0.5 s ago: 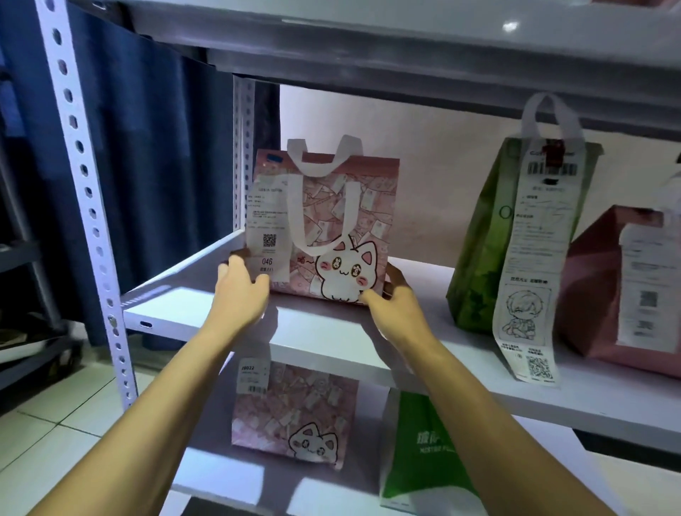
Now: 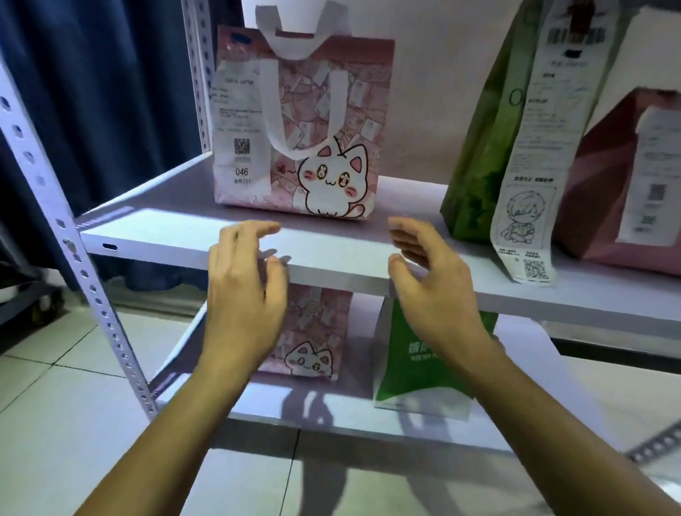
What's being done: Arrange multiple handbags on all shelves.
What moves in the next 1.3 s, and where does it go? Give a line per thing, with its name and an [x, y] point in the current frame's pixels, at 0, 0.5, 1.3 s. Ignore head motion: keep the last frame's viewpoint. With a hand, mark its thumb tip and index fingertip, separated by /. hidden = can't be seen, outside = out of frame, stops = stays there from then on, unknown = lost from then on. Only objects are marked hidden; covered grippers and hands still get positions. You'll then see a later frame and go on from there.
green Mister Pizza bag: [420, 356] [420, 356] [460, 335]
left hand: [272, 257]/[278, 227] [370, 371]/[378, 347] [409, 380]/[410, 353]
right hand: [390, 258]/[388, 223] [461, 367]/[453, 349] [478, 381]/[480, 365]

